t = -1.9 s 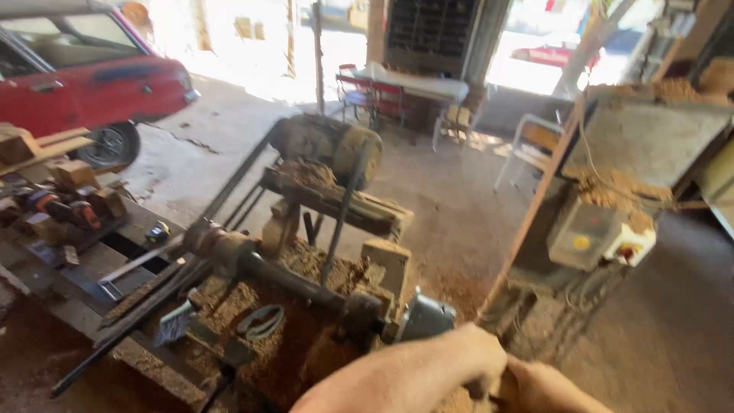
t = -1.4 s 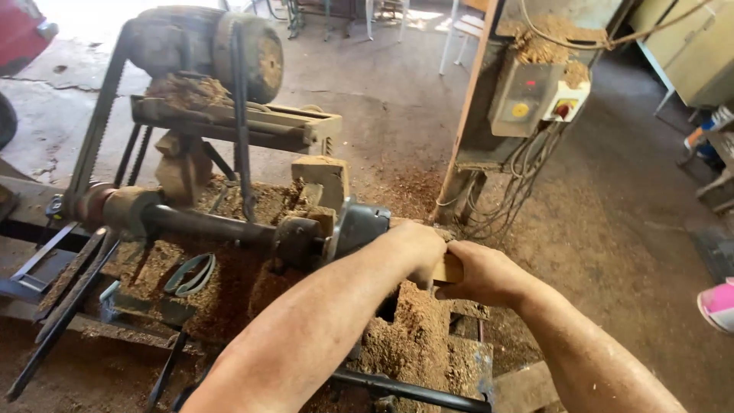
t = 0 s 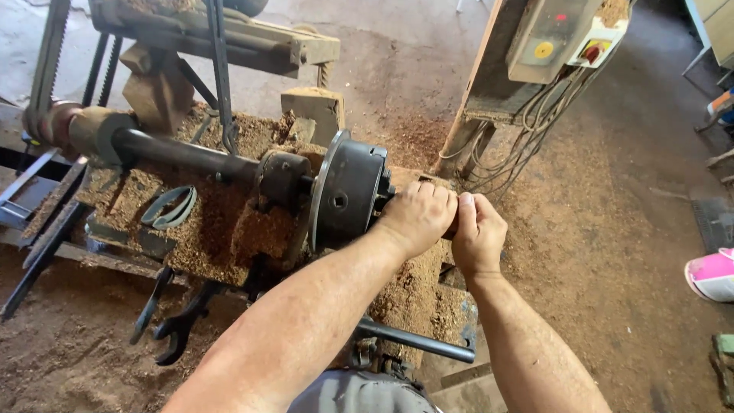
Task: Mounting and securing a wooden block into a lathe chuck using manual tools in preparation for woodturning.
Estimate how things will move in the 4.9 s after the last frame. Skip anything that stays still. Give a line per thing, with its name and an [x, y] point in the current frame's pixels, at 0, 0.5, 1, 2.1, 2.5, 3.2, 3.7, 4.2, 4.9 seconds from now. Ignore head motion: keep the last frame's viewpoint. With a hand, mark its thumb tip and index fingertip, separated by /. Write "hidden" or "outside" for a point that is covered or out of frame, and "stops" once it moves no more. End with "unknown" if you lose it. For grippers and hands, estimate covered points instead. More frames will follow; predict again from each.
wooden block: [454, 220] [451, 223] [451, 224] [451, 224] [452, 225] [452, 225] [448, 226] [422, 222] [417, 215]
left hand: [445, 209]/[445, 202] [442, 209]/[443, 202] [441, 207]/[441, 205] [444, 206]/[443, 211] [444, 206]/[444, 213] [438, 211]/[441, 210] [433, 214]/[439, 208] [353, 373]/[367, 336] [398, 268]/[419, 237]
right hand: [471, 196]/[455, 207] [466, 192]/[453, 203] [464, 192]/[451, 205] [464, 193]/[451, 207] [465, 194]/[452, 207] [459, 193]/[448, 199] [457, 198]/[445, 203] [450, 201]/[438, 217] [452, 200]/[440, 209]

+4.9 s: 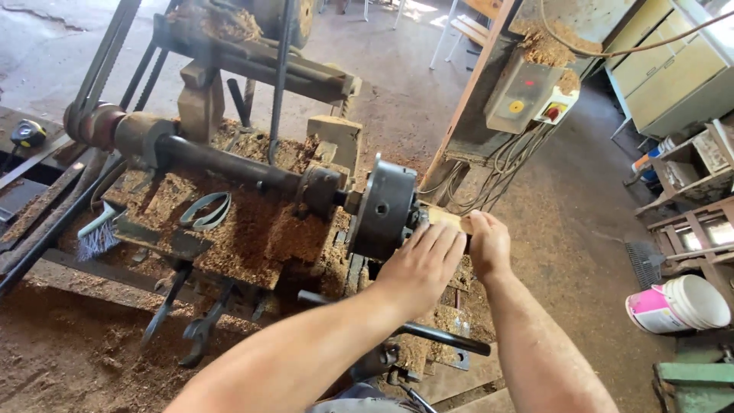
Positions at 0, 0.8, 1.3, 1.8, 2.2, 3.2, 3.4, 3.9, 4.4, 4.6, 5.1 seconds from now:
wooden block: [450, 224] [466, 239] [465, 238] [449, 235] [442, 236] [452, 236] stops
loose black drive belt: [281, 75] [281, 75] [281, 75] [281, 75] [290, 43] [124, 222] [117, 284] [196, 346] [242, 306] stops
left hand: [445, 262]/[464, 236] [453, 226]/[453, 220] [454, 220]/[456, 217] [388, 150]/[390, 119] [308, 83]/[268, 80] [158, 193]/[173, 190] [150, 284]/[136, 252] [230, 369]/[214, 320] [225, 328]/[245, 282] [196, 333]/[233, 285] [335, 329]/[328, 293]
right hand: [472, 215]/[460, 223] [469, 218]/[462, 228] [468, 217]/[464, 222] [474, 212]/[464, 229] [461, 242]/[466, 230] [459, 254]/[459, 249] [459, 250]/[459, 246] [455, 251]/[456, 248] [445, 255]/[443, 252] [436, 291]/[442, 272] [445, 344]/[454, 317]

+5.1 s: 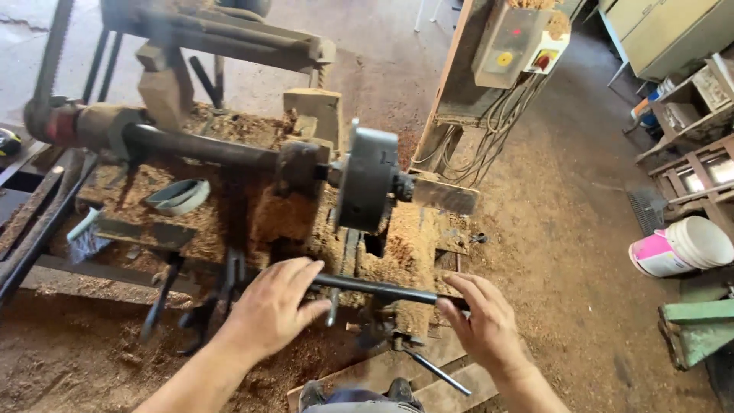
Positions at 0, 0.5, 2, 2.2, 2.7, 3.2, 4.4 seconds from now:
T-shaped steel tool rest: [384, 290] [411, 288] [388, 293] [383, 295] [379, 294] [377, 293] [386, 292]
coil-spring shock absorber: hidden hidden hidden hidden [376, 329] [398, 385] [392, 376]
left hand: [328, 300]/[319, 266] [345, 293]/[320, 279] [338, 290]/[309, 286] [335, 288]/[308, 285] [334, 293]/[304, 284] [347, 298]/[316, 281] [351, 304]/[314, 298]
right hand: [441, 303]/[449, 276] [446, 388]/[438, 384] [429, 371]/[448, 389] [432, 373]/[451, 391] [353, 340]/[359, 337] outside outside

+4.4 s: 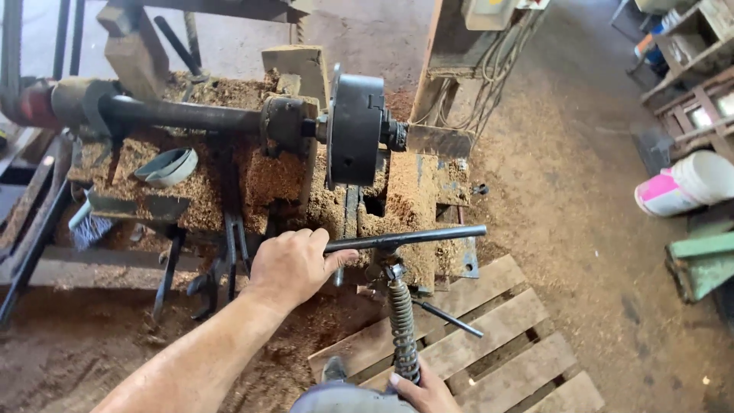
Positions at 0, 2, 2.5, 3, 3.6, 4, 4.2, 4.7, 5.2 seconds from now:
coil-spring shock absorber: [403, 327] [435, 328] [427, 322] [404, 299] [418, 296] [420, 300] [421, 295] [420, 289] [427, 298]
L-shaped socket wrench: [464, 161] [464, 161] [464, 161] [464, 161] [464, 161] [462, 154] [459, 158] [522, 119] [507, 230]
left hand: [353, 255]/[316, 254] [440, 325]/[440, 300] [448, 350]/[433, 292] [412, 315]/[408, 286] [431, 289]/[403, 274] [439, 284]/[405, 273] [436, 276]/[405, 266] stops

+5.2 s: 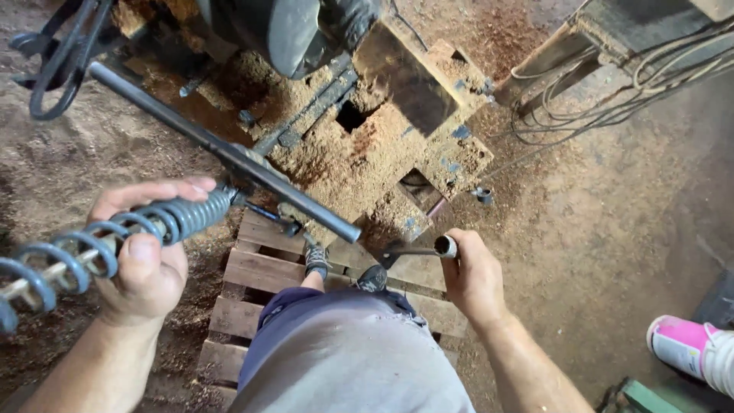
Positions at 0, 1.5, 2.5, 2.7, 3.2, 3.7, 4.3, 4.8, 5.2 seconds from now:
T-shaped steel tool rest: [225, 151] [225, 151] [261, 166] [270, 174] [342, 211] [372, 200] [376, 190] [380, 190] [367, 187]
coil-spring shock absorber: [109, 247] [169, 278] [206, 126] [222, 138] [276, 174] [316, 161] [305, 159] [322, 174] [290, 168]
sawdust-covered sliding base: [367, 161] [385, 150] [390, 139] [387, 148] [434, 166] [456, 174] [465, 176] [459, 172] [457, 171]
left hand: [145, 236]/[165, 191] [210, 240]/[198, 219] [242, 155]/[163, 121] [256, 162]/[174, 125] [327, 194]/[313, 176] [369, 180]/[348, 170] [375, 170]/[362, 185] [387, 176]/[380, 162] [361, 173]/[349, 190]
right hand: [447, 250]/[444, 241] [488, 116]/[483, 124] [467, 54]/[469, 83] [476, 62]/[474, 89] [515, 86]/[510, 111] [547, 109]/[544, 141] [562, 110]/[569, 141] [556, 104]/[557, 132] [552, 97]/[558, 130]

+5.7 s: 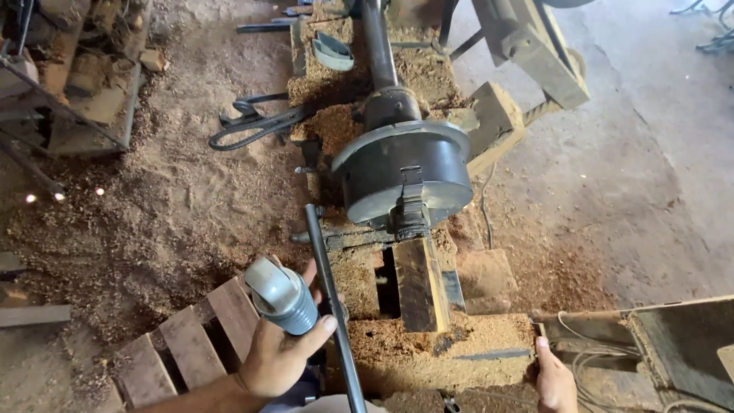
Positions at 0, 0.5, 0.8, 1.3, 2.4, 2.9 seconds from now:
T-shaped steel tool rest: [335, 310] [335, 294] [338, 306] [337, 306] [325, 302] [329, 309]
coil-spring shock absorber: [282, 298] [306, 280] [294, 260] [280, 236] [326, 251] [326, 248]
L-shaped socket wrench: hidden hidden hidden outside [274, 400] outside
sawdust-covered sliding base: [436, 353] [441, 360] [432, 348] [433, 366] [417, 355] [417, 355]
left hand: [331, 326]/[309, 266] [334, 303]/[324, 307] [332, 304]/[318, 288] [336, 308]/[328, 288] [292, 332]/[300, 245] [259, 344]/[264, 280]
right hand: [540, 339]/[531, 371] [539, 341]/[525, 378] [538, 344]/[523, 364] outside [312, 397]/[324, 389] outside/[312, 404]

